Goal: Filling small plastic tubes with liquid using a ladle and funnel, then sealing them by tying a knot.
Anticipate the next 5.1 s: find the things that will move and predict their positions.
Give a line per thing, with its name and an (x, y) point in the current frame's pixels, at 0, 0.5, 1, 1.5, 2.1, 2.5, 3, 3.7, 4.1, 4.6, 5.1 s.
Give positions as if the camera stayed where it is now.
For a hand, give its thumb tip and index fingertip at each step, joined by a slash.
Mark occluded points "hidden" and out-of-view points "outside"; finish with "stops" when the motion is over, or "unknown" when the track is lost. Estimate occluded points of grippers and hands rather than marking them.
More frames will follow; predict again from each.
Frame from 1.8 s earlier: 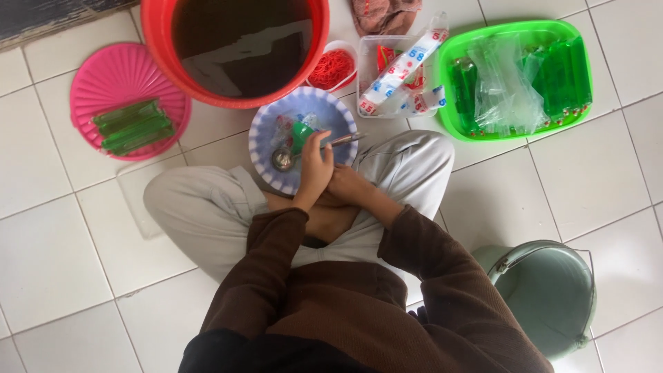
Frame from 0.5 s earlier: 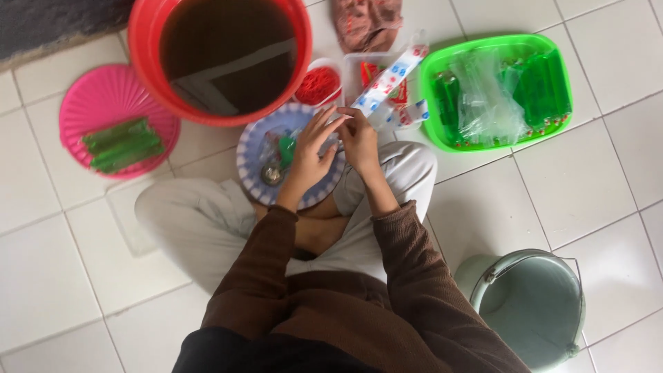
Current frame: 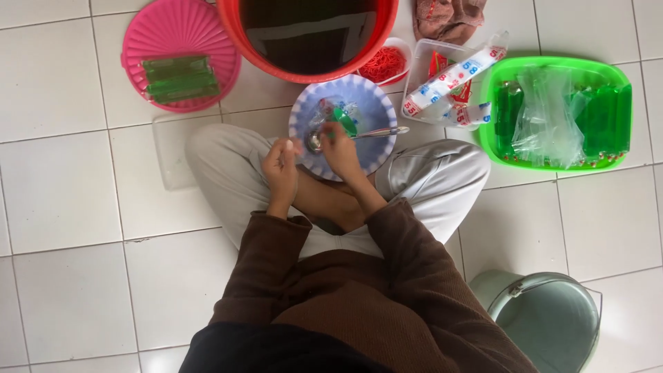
green plastic funnel: (343, 122) (352, 106) (344, 135) (342, 141) (345, 147) (347, 164) (331, 179) (293, 120) (270, 68) (308, 70) (310, 72)
metal ladle: (357, 136) (357, 136) (357, 136) (357, 136) (357, 136) (357, 136) (357, 136) (351, 140) (377, 108) outside (354, 25)
small clear plastic tube: (293, 147) (312, 145) (315, 159) (319, 165) (319, 169) (318, 182) hidden hidden (289, 107) (316, 98) (312, 104)
left hand: (286, 141)/(298, 154) (307, 139)/(320, 142) (328, 151)/(331, 158) (328, 153)/(331, 168) (335, 162)/(334, 159) (335, 183)/(349, 169) (344, 175)/(305, 148) (296, 138)/(263, 109) (286, 89)/(251, 60) (318, 96)/(293, 51) (319, 93)/(293, 55)
right hand: (321, 137)/(324, 127) (351, 124)/(356, 120) (346, 160)/(348, 158) (347, 161)/(342, 164) (354, 168)/(349, 169) (362, 185)/(353, 183) (358, 187)/(344, 198) (361, 146)/(365, 131) (411, 115)/(413, 112) outside (375, 41)/(379, 38)

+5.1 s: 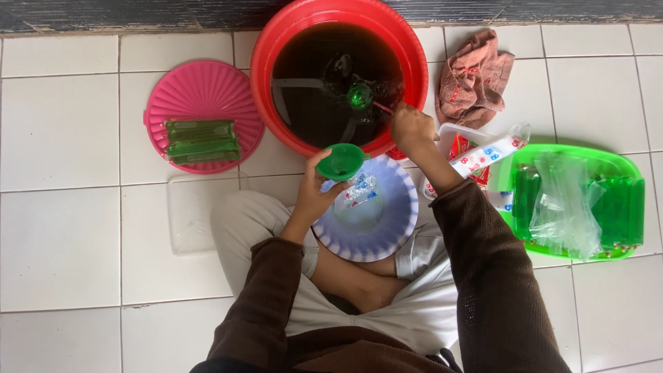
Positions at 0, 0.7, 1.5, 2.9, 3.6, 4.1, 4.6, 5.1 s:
green plastic funnel: (340, 163) (340, 165) (350, 179) (341, 193) (341, 184) (366, 183) (351, 161) (339, 150)
metal ladle: (379, 105) (381, 136) (403, 193) (377, 107) (396, 136) (417, 177) (420, 103) (394, 100)
small clear plastic tube: (341, 199) (335, 205) (340, 227) hidden (341, 216) (354, 224) (353, 206) (340, 187)
left hand: (347, 185)/(325, 148) (342, 180)/(303, 143) (358, 191)/(304, 145) (350, 198)/(317, 150) (349, 197)/(307, 157) (364, 188)/(323, 125) (353, 173)/(305, 111) (343, 162)/(296, 104)
right hand: (400, 121)/(403, 118) (408, 142)/(411, 141) (446, 208)/(460, 203) (398, 119)/(400, 114) (432, 142)/(432, 137) (458, 191)/(467, 186) (457, 140)/(464, 132) (414, 130)/(412, 118)

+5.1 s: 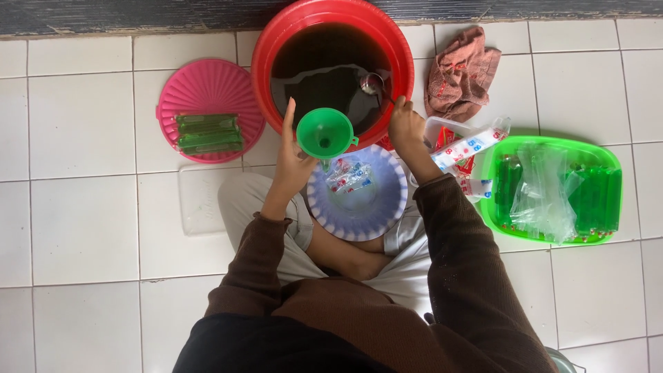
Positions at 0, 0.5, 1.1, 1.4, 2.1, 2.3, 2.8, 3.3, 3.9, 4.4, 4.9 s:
green plastic funnel: (324, 134) (325, 138) (338, 154) (345, 167) (341, 168) (337, 165) (327, 146) (324, 148) (322, 145) (328, 153) (322, 144)
metal ladle: (382, 91) (371, 124) (394, 106) (385, 150) (380, 162) (380, 152) (396, 108) (382, 98) (378, 108) (365, 134) (379, 81)
small clear plastic tube: (325, 166) (326, 171) (333, 187) (335, 198) (334, 202) (330, 200) (328, 183) (323, 179) (322, 177) (324, 186) (321, 179)
left hand: (328, 145)/(287, 95) (329, 151)/(287, 104) (339, 167)/(304, 122) (346, 176)/(309, 129) (345, 177)/(302, 125) (340, 174)/(297, 123) (332, 162)/(295, 115) stops
right hand: (402, 119)/(400, 108) (390, 126)/(392, 125) (420, 108)/(430, 105) (420, 158)/(421, 151) (416, 177)/(423, 170) (422, 171)/(429, 165) (436, 147)/(447, 139) (400, 117)/(398, 115) (394, 117)/(396, 117) (399, 156)/(401, 149) (415, 126)/(410, 108)

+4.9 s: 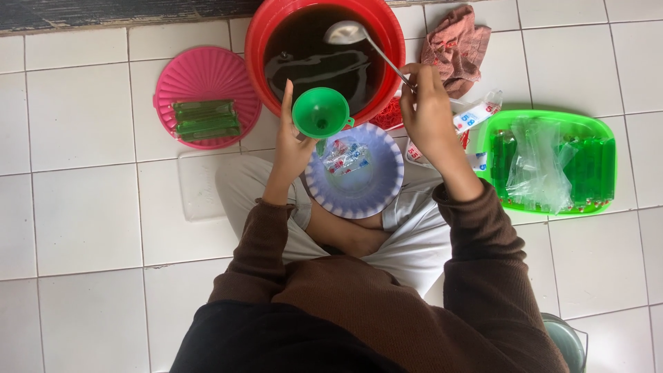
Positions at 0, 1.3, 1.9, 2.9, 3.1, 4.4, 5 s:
green plastic funnel: (320, 113) (327, 113) (313, 130) (317, 119) (318, 117) (319, 121) (339, 153)
metal ladle: (373, 46) (379, 143) (379, 84) (367, 81) (358, 105) (359, 127) (369, 181)
small clear plastic tube: (320, 148) (327, 151) (327, 163) (319, 153) (317, 154) (321, 158) (334, 181)
left hand: (326, 130)/(287, 83) (333, 128)/(293, 83) (323, 143)/(287, 107) (325, 134)/(309, 117) (325, 131)/(308, 122) (325, 136)/(311, 115) (338, 163)/(332, 146)
right hand: (410, 89)/(404, 71) (388, 170)/(389, 157) (397, 110)/(390, 98) (394, 98)/(389, 92) (393, 113)/(385, 108) (374, 151)/(365, 140) (356, 202)/(369, 181)

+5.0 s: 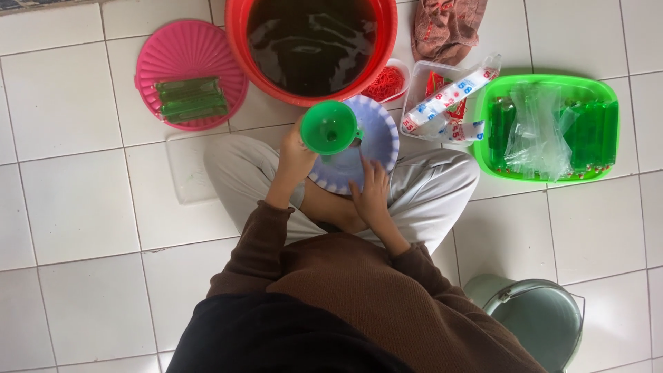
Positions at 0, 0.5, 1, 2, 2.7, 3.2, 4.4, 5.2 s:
green plastic funnel: (329, 127) (379, 106) (369, 148) (361, 146) stops
metal ladle: (360, 155) (346, 175) stops
small clear plastic tube: (325, 157) (333, 146) (333, 150) (342, 152) (371, 151) (360, 173) (358, 178) (355, 180)
left hand: (329, 138)/(321, 121) (341, 144)/(324, 105) (342, 140)/(324, 104) (350, 129)/(344, 130) (381, 145)/(371, 145) (365, 155)/(361, 158) (360, 141)/(358, 147) (361, 148)/(359, 153)
right hand: (351, 179)/(363, 157) (382, 134)/(387, 135) (361, 152)/(361, 137) (344, 132)/(339, 130) (398, 104)/(365, 85) (364, 160)/(347, 158) (348, 182)/(355, 159) (358, 168)/(341, 174)

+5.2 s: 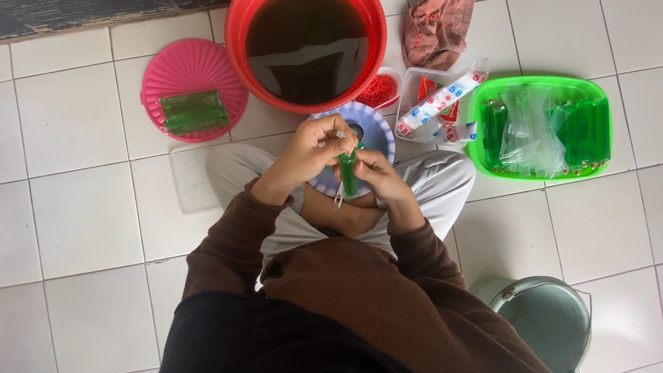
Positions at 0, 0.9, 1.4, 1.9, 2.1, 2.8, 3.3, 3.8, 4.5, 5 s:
small clear plastic tube: (349, 172) (378, 179) (413, 138) (408, 132) (411, 138) (367, 166) (353, 204) (365, 177) (363, 183) (349, 178)
red rubber band: hidden hidden hidden hidden hidden (377, 146) (355, 156) hidden hidden (354, 169)
left hand: (352, 140)/(351, 145) (386, 137)/(379, 146) (424, 131)/(425, 134) (420, 118)/(418, 120) (421, 117)/(421, 121) (368, 143)/(368, 146) (346, 170)/(345, 175) (349, 150)/(346, 155) (350, 159)/(347, 164) (336, 169)/(334, 175)
right hand: (351, 161)/(336, 168) (359, 164)/(360, 173) (420, 133)/(418, 130) (441, 118)/(439, 121) (444, 118)/(443, 122) (379, 147)/(379, 144) (376, 161)/(385, 166) (341, 211)/(336, 214) (347, 208)/(340, 215) (383, 162)/(383, 170)

